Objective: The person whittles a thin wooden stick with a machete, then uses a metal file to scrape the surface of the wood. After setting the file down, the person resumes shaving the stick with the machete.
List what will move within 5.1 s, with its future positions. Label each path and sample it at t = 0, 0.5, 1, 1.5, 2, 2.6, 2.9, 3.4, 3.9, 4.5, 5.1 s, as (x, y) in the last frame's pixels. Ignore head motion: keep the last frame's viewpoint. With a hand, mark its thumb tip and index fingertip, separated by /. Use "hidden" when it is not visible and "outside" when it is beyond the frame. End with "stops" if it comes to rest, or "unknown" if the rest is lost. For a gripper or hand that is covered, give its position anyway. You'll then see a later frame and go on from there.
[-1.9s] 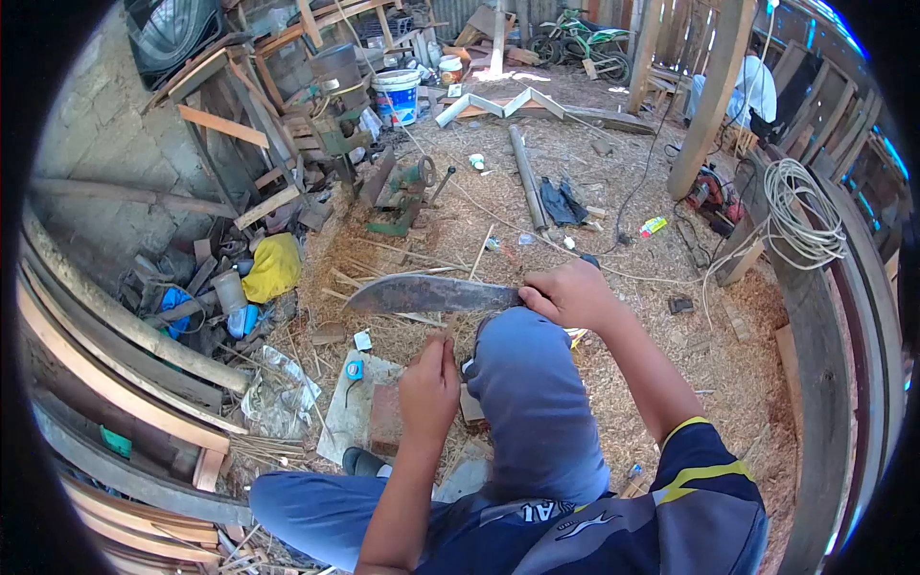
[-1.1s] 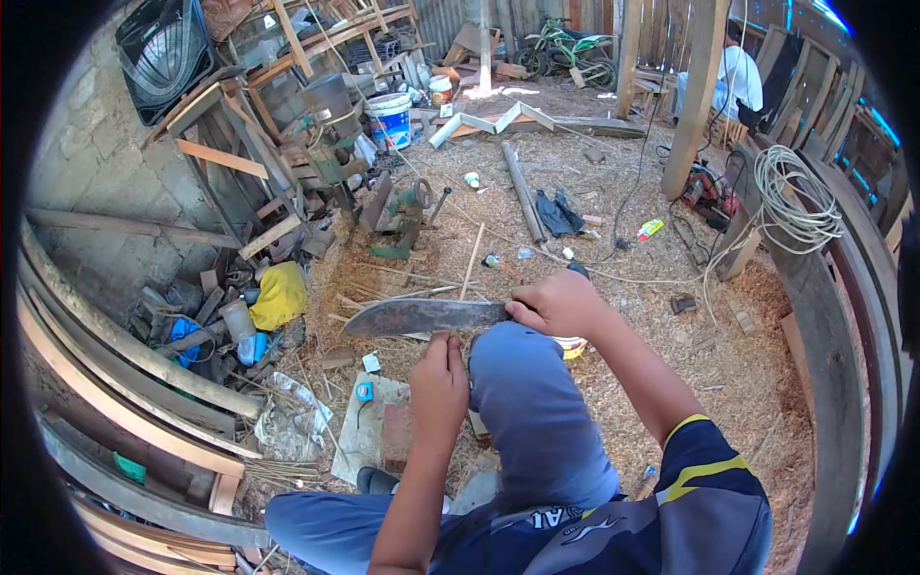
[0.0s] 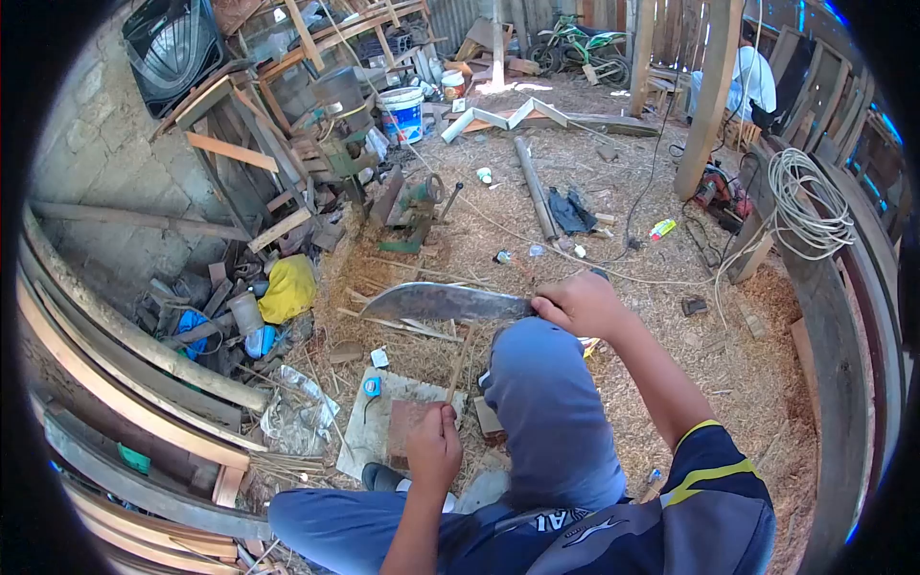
machete with black handle: (474, 303) (469, 310) (464, 313) (471, 307) (469, 311) (465, 313) (471, 307) (473, 308) (461, 314) stops
thin wooden stick: (450, 397) (457, 358) (459, 347) (448, 383) (453, 388) (456, 359) (449, 391) (455, 387) (461, 342) (456, 339) (455, 355)
left hand: (449, 407)/(451, 409) (454, 374)/(458, 381) (456, 356)/(465, 366) (445, 393)/(451, 400) (449, 399)/(457, 412) (456, 367)/(462, 378) (446, 402)/(454, 413) (452, 396)/(461, 408) (458, 353)/(466, 370) (453, 351)/(466, 365) (452, 368)/(464, 386)
right hand: (535, 306)/(547, 308) (527, 310)/(544, 309) (520, 312)/(540, 311) (529, 307)/(542, 308) (528, 308)/(543, 307) (523, 310)/(543, 310) (529, 308)/(545, 308) (531, 308)/(546, 308) (519, 313)/(539, 313) stops

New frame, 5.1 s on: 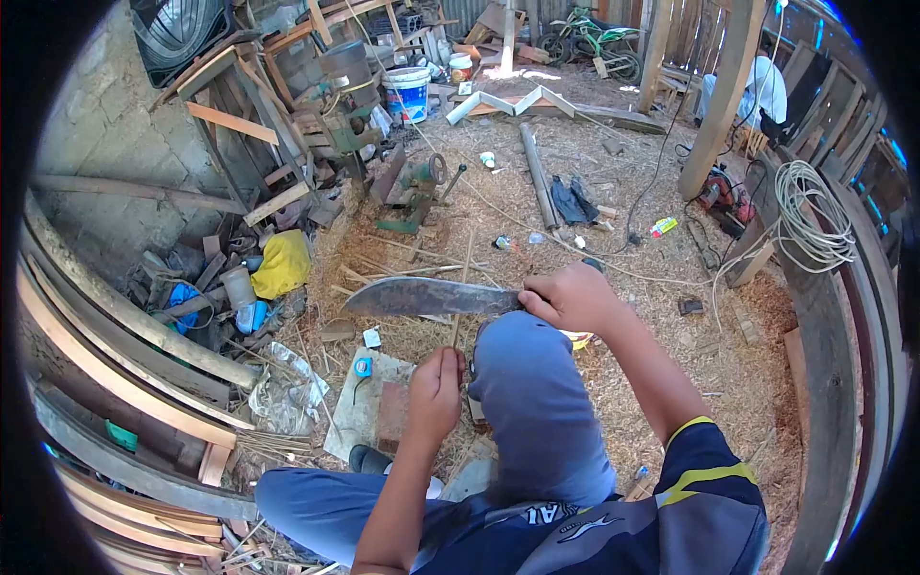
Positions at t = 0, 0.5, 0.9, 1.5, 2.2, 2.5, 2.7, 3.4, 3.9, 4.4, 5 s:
machete with black handle: (463, 298) (489, 232) (375, 179) (296, 170) (340, 166) (329, 193) (331, 179) (350, 170) (346, 166) (380, 141) (347, 175)
thin wooden stick: (454, 341) (386, 379) (350, 361) (334, 358) (354, 354) (359, 352) (359, 352) (363, 358) (373, 363) (378, 357) (373, 332)
left hand: (450, 353)/(461, 373) (383, 386)/(403, 394) (342, 363)/(368, 376) (335, 365)/(360, 379) (357, 364)/(369, 366) (365, 359)/(374, 361) (363, 361)/(382, 368) (354, 361)/(386, 367) (361, 363)/(396, 360) (385, 375)/(404, 378) (378, 368)/(399, 366)
right hand: (523, 301)/(541, 300) (536, 269)/(555, 291) (383, 247)/(407, 250) (316, 249)/(335, 254) (340, 224)/(359, 238) (326, 261)/(352, 266) (339, 256)/(355, 258) (352, 239)/(358, 235) (343, 248)/(360, 237) (362, 210)/(377, 210) (350, 251)/(359, 252)

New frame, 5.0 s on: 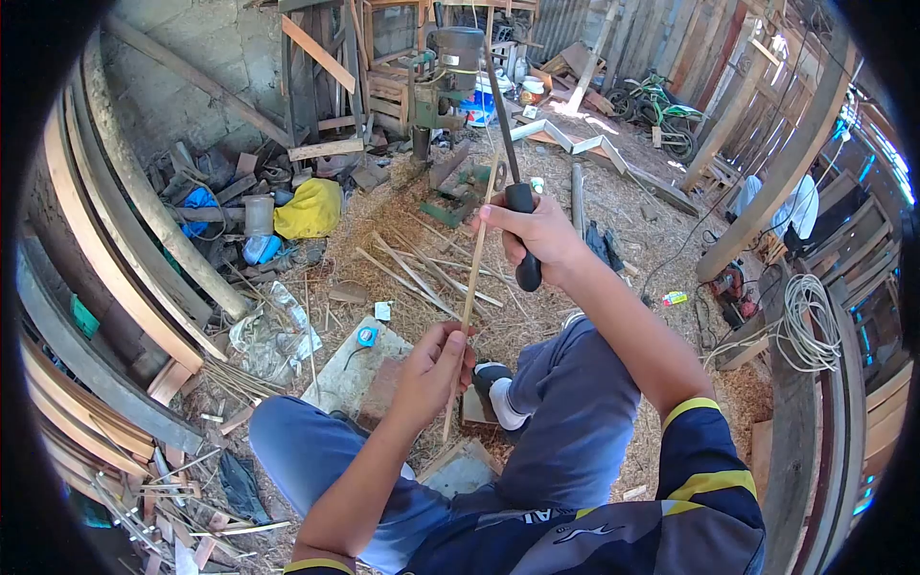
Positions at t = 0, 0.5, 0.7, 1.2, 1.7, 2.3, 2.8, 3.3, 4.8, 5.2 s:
machete with black handle: (509, 144) (556, 166) (583, 174) (548, 292) (552, 299) (555, 303) (541, 311) (548, 307) stops
thin wooden stick: (470, 295) (466, 294) (471, 294) (557, 277) (560, 291) (531, 330) (555, 296) (562, 291) (536, 331) (566, 295)
left hand: (461, 331)/(474, 337) (461, 324)/(472, 337) (462, 314)/(476, 325) (542, 304)/(546, 321) (550, 310)/(551, 323) (519, 352)/(520, 367) (541, 327)/(541, 341) (545, 325)/(543, 341) (535, 347)/(531, 351) (561, 325)/(552, 333)
right hand: (484, 211)/(483, 216) (553, 174)/(546, 209) (602, 208)/(593, 246) (595, 312)/(610, 316) (597, 309)/(611, 313) (607, 312)/(621, 318) (596, 310)/(611, 314) (602, 311)/(616, 315) (613, 314)/(625, 319) (606, 312)/(619, 315)

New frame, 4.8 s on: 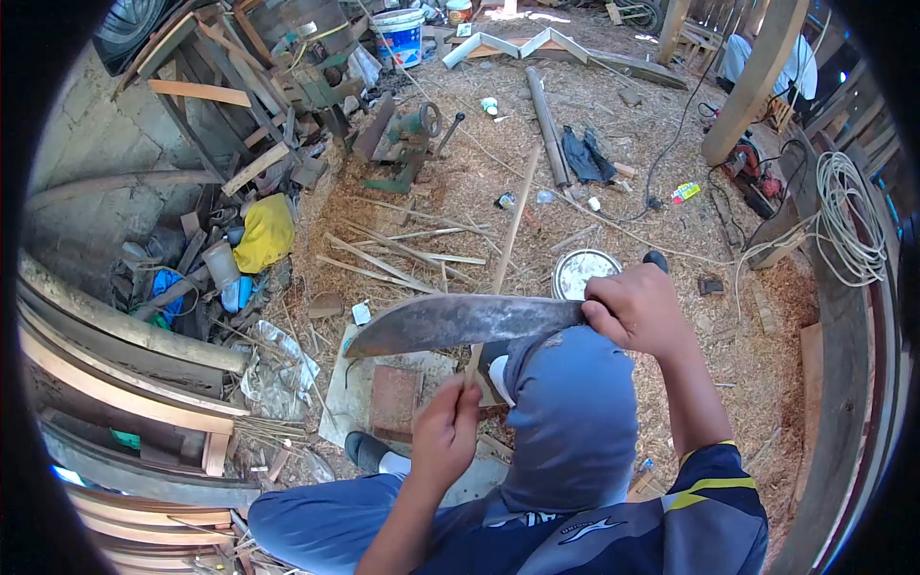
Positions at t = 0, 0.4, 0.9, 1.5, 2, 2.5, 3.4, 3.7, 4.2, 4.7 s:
machete with black handle: (499, 316) (485, 332) (482, 324) (502, 304) (476, 333) (485, 324) (471, 329) (494, 309) (497, 313) (480, 321)
thin wooden stick: (473, 362) (499, 306) (498, 298) (473, 380) (500, 304) (481, 358) (496, 301) (464, 381) (472, 379) (491, 294)
left hand: (472, 390)/(474, 389) (496, 359)/(492, 365) (488, 360)/(482, 362) (469, 412)/(464, 403) (482, 359)/(487, 370) (484, 375)/(481, 384) (482, 356)/(478, 359) (462, 404)/(461, 401) (469, 403)/(468, 403) (475, 360)/(479, 358)
right hand: (582, 309)/(605, 307) (567, 316)/(592, 307) (568, 316)/(592, 309) (588, 310)/(600, 308) (555, 315)/(583, 307) (569, 315)/(594, 308) (557, 321)/(583, 312) (577, 313)/(594, 308) (580, 314)/(599, 308) (564, 319)/(589, 311)

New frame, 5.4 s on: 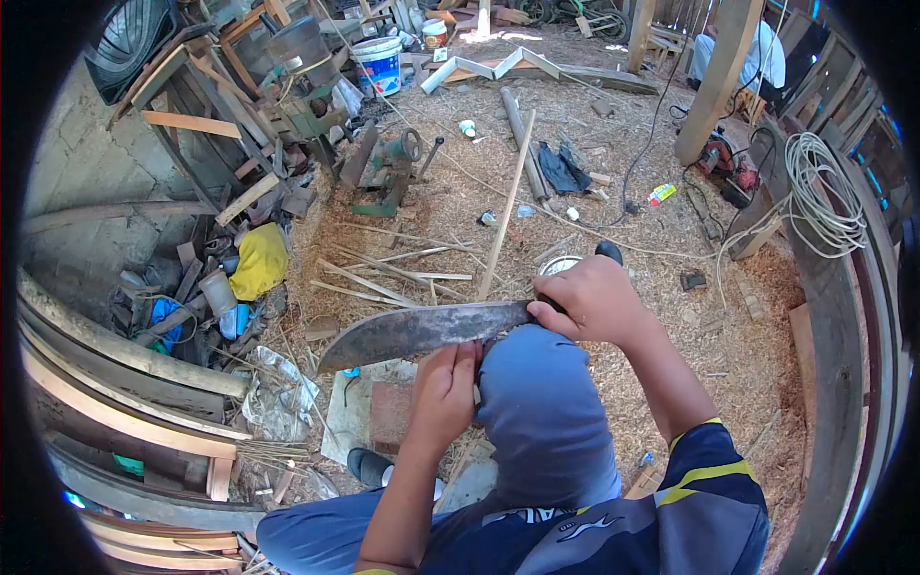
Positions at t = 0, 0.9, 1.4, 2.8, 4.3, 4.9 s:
machete with black handle: (457, 322) (467, 313) (466, 313) (456, 322) (441, 334) (452, 323)
thin wooden stick: (482, 296) (469, 362) (458, 358) (484, 296) (470, 305) (452, 380)
left hand: (467, 345)/(475, 349) (459, 388)/(467, 394) (452, 387)/(460, 394) (474, 346)/(470, 346) (453, 367)/(453, 364) (448, 406)/(447, 405)

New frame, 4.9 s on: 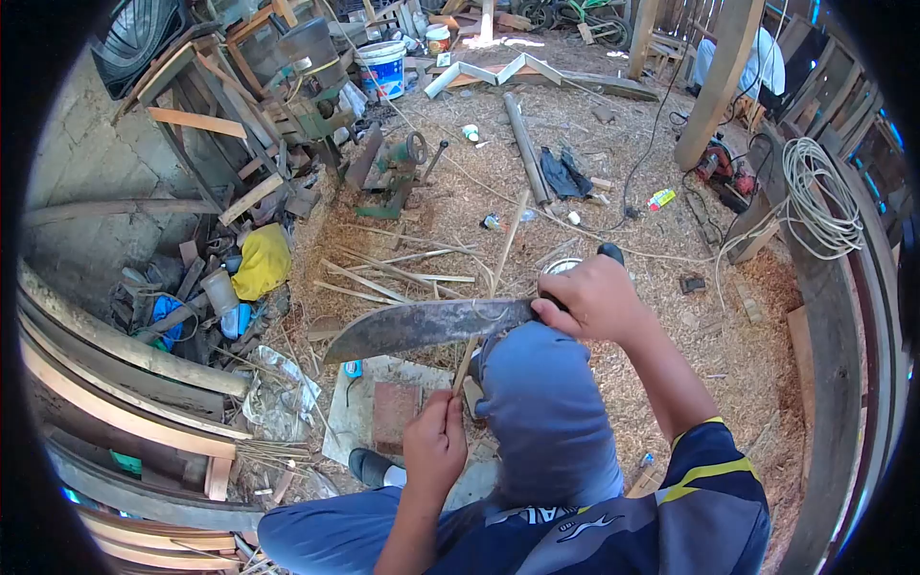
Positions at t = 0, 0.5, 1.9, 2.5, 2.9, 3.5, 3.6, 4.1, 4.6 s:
thin wooden stick: (461, 374) (458, 366) (476, 347) (459, 381) (462, 382) (459, 368) (454, 386) (460, 350) (451, 363)
left hand: (458, 400)/(456, 398) (456, 387)/(453, 381) (470, 366)/(468, 366) (453, 404)/(459, 409) (455, 399)/(460, 408) (453, 388)/(459, 394) (445, 406)/(452, 414) (452, 359)/(459, 367) (449, 380)/(456, 389)

